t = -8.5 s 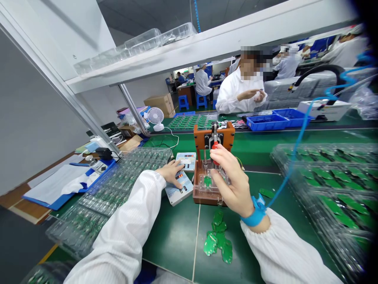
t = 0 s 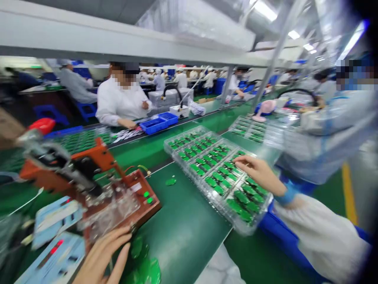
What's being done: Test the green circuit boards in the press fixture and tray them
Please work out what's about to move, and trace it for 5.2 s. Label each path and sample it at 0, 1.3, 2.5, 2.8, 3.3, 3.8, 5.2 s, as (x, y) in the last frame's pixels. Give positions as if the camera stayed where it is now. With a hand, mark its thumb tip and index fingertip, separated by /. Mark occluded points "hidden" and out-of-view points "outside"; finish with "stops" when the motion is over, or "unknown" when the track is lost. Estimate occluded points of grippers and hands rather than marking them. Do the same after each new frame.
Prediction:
red-handled press lever: (43, 126) (43, 126) (43, 126) (43, 126) outside (57, 206) (64, 196)
green circuit board: hidden outside (102, 228) stops
green circuit board: hidden (138, 255) (123, 213) (122, 212) (122, 212) (122, 212) hidden
left hand: (125, 251)/(132, 241) outside (106, 232)/(107, 225) (143, 252)/(146, 240) (156, 255)/(156, 233) (155, 251)/(158, 232) (76, 268)/(72, 222)
right hand: (236, 166)/(233, 166) (138, 259)/(134, 252) (128, 211)/(122, 208) (119, 152)/(112, 146) outside (73, 214)/(11, 218) (78, 224)/(29, 215)

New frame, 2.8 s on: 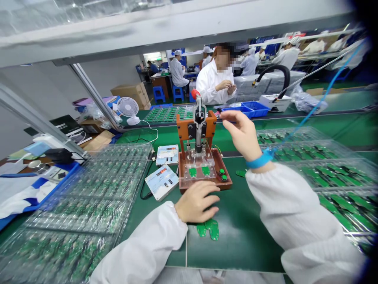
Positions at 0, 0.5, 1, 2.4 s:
red-handled press lever: (195, 94) (200, 84) (201, 142) (204, 138)
left hand: (216, 207)/(218, 200) (220, 216)/(223, 202) (219, 214)/(224, 203) (170, 185)/(170, 160)
right hand: (223, 123)/(219, 117) (200, 66)/(187, 64) (207, 152)/(196, 137) (202, 160)/(200, 140)

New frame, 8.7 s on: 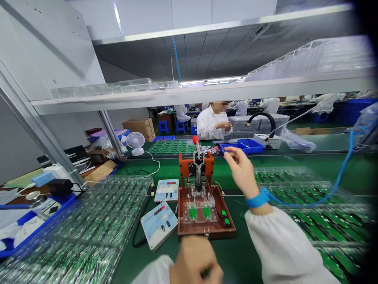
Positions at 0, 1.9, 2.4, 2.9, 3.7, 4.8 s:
green circuit board: hidden hidden hidden outside outside (194, 213)
green circuit board: hidden hidden hidden (215, 262) (209, 270) (208, 211)
right hand: (224, 154)/(222, 151) outside (366, 200)/(370, 197) (337, 273)/(316, 259) (210, 271)/(203, 263) (208, 205)/(205, 201)

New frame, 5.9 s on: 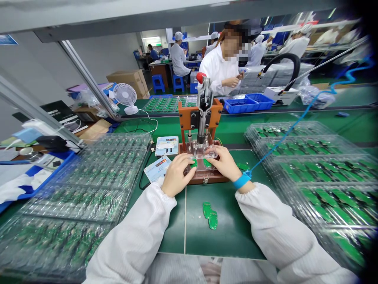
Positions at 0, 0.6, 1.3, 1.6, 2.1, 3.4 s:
red-handled press lever: (201, 77) (201, 77) (207, 116) (204, 123) (208, 130) (211, 126)
left hand: (195, 167)/(195, 165) (217, 197)/(220, 193) (218, 200)/(218, 196) (218, 199)/(219, 196) (174, 163)/(173, 151) (165, 178)/(165, 151)
right hand: (205, 157)/(204, 154) (222, 95)/(224, 89) (214, 124)/(196, 107) (209, 145)/(198, 131) (211, 151)/(208, 132) (212, 150)/(212, 130)

